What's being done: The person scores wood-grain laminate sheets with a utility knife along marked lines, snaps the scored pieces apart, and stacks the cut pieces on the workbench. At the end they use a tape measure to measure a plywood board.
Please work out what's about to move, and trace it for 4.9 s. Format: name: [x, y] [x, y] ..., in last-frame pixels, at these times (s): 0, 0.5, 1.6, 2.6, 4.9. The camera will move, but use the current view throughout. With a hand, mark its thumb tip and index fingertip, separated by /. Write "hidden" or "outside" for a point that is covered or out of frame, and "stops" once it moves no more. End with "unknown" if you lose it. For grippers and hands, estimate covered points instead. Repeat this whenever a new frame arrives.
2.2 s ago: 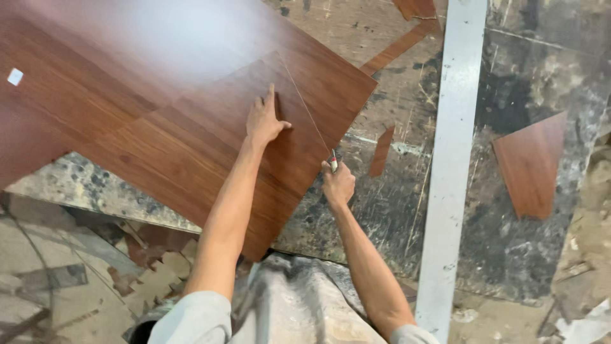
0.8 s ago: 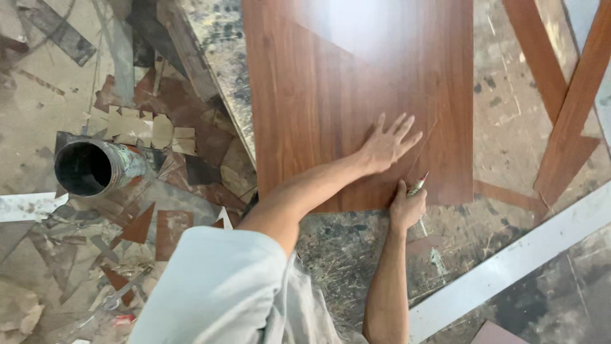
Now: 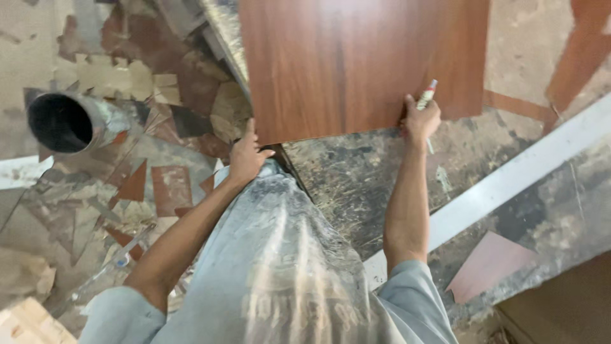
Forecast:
white and red utility knife: [427, 96] [421, 96] [419, 89] [418, 101] [377, 172]
large rectangular wood-grain laminate sheet: [363, 53] [360, 75] outside [361, 6] outside
four-sided angled wood-grain laminate piece: [329, 72] [329, 84] [329, 39] [329, 44] [347, 23]
left hand: [272, 153]/[254, 117] [265, 146]/[248, 123] [268, 135]/[252, 116] [274, 151]/[250, 120] [379, 92]/[418, 43]
right hand: [408, 93]/[416, 104] [404, 95]/[412, 107] [401, 88]/[408, 100] [402, 100]/[409, 111] [376, 177]/[380, 189]

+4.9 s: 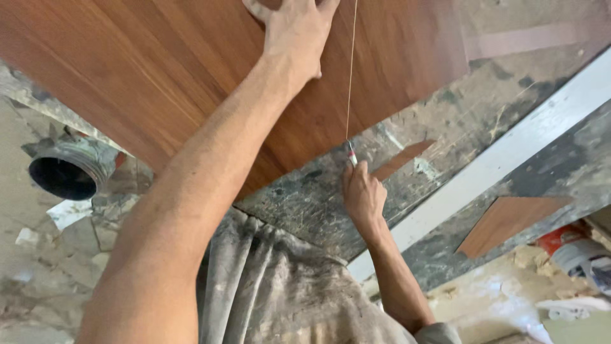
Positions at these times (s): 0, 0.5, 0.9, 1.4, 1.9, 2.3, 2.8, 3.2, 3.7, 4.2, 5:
white and red utility knife: [352, 157] outside [369, 45] [369, 126] outside outside [350, 152] [429, 64] outside [460, 34] [320, 186]
large rectangular wood-grain laminate sheet: [239, 62] [239, 62] [239, 62] [239, 62] [239, 62] [239, 62] [239, 62] [239, 62] outside [178, 9] [302, 44]
four-sided angled wood-grain laminate piece: [205, 76] [205, 76] [205, 76] [205, 76] [205, 76] [205, 76] [205, 76] [205, 76] [183, 79] [201, 100] [182, 59]
left hand: [315, 71]/outside [300, 67]/outside [307, 74]/outside [313, 72]/outside [303, 73]/outside [307, 70]/outside [315, 75]/outside [316, 62]/outside [194, 146]/[161, 143] [176, 154]/[165, 148] outside
right hand: [351, 166]/[360, 174] outside [356, 35]/[364, 45] [362, 128]/[366, 142] outside outside [345, 160]/[355, 171] [417, 62]/[426, 65] outside [435, 42]/[441, 41] [310, 186]/[306, 188]

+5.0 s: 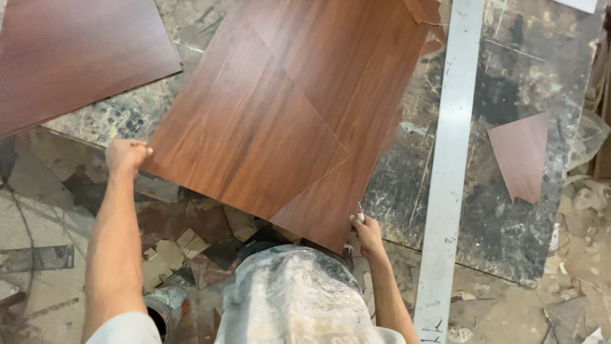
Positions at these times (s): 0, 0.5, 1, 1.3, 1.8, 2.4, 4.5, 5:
white and red utility knife: [360, 215] [304, 207] [310, 170] [309, 171] [300, 184] [261, 15] [275, 103] [288, 151]
large rectangular wood-grain laminate sheet: [301, 91] [241, 118] [237, 126] [243, 98] [252, 111] stops
four-sided angled wood-grain laminate piece: [243, 129] [190, 128] [198, 122] [191, 101] [199, 119] stops
left hand: [155, 146]/[148, 139] [107, 91]/[100, 84] [120, 87]/[116, 80] [115, 82]/[99, 68] [247, 76]/[240, 28] [241, 84]/[246, 29] [253, 157]/[258, 108] unknown
right hand: [352, 218]/[350, 223] [293, 205]/[304, 208] [295, 174]/[311, 180] [295, 175]/[311, 179] [290, 185]/[303, 191] [258, 14]/[265, 27] [270, 104]/[280, 113] [286, 131]/[291, 133]

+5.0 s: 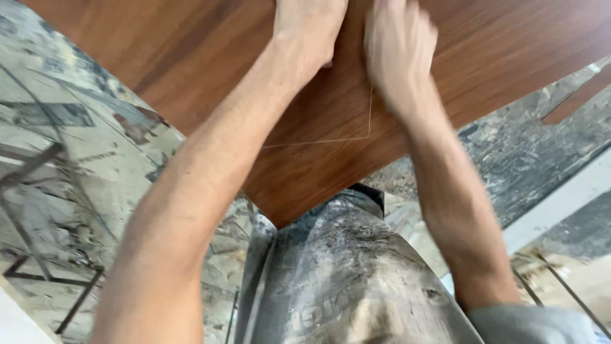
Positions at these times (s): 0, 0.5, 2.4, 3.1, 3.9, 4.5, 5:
white and red utility knife: [370, 55] [371, 134] [379, 128] outside [377, 141] outside [378, 117]
right hand: [376, 12]/[384, 17] [369, 137]/[378, 146] [374, 132]/[380, 143] outside [372, 149]/[385, 161] outside [373, 124]/[384, 135]

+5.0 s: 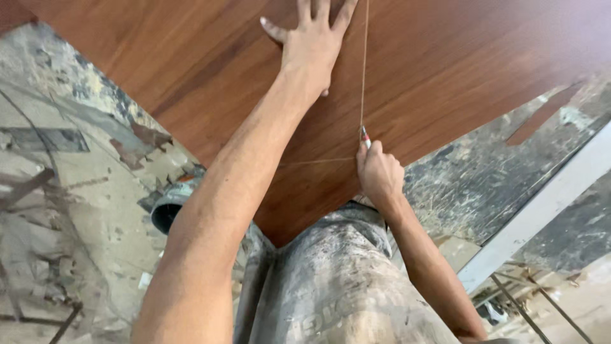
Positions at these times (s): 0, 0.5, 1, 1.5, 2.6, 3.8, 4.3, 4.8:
white and red utility knife: [367, 140] [362, 36] [365, 45] outside [368, 47] [363, 116] [337, 83] [380, 64]
large rectangular wood-grain laminate sheet: [348, 67] [348, 67] [348, 67] [348, 67] [348, 67] [348, 67] [348, 67] [411, 10]
four-sided angled wood-grain laminate piece: [234, 62] [234, 62] [234, 62] [234, 62] [234, 62] [234, 62] [247, 23] [258, 70]
right hand: [362, 147]/[372, 157] [343, 47]/[366, 51] [349, 46]/[371, 53] outside [362, 54]/[370, 69] [359, 123]/[371, 132] [333, 83]/[336, 73] [349, 77]/[351, 68]

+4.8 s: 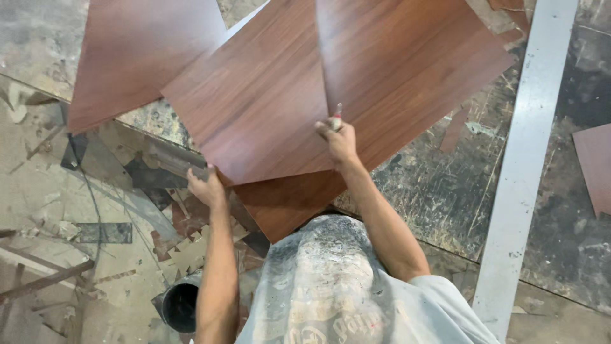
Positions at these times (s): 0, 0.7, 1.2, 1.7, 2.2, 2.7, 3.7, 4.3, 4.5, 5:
white and red utility knife: [337, 118] [542, 222] [367, 190] [414, 166] [396, 150] [434, 157] [420, 201] [423, 206] [422, 202] [421, 197]
large rectangular wood-grain laminate sheet: [344, 86] [315, 108] [288, 73] [315, 77] [303, 78] [335, 86] [322, 93] [320, 98] [316, 94] [321, 100]
four-sided angled wood-grain laminate piece: [258, 96] [527, 139] [552, 143] stops
left hand: [212, 158]/[187, 162] [212, 119]/[207, 118] [208, 136]/[210, 135] [224, 173]/[239, 163] [245, 169]/[234, 162] [246, 188]/[224, 190] [388, 132]/[368, 118] [391, 124]/[375, 124] [392, 123]/[377, 123] [392, 126]/[381, 127]
right hand: [319, 125]/[321, 123] [535, 203]/[532, 200] [360, 189]/[354, 188] [404, 165]/[405, 171] [389, 150]/[401, 149] [427, 162]/[434, 162] [408, 201]/[413, 199] [413, 202]/[414, 202] [413, 202]/[417, 201] [410, 193]/[415, 198]

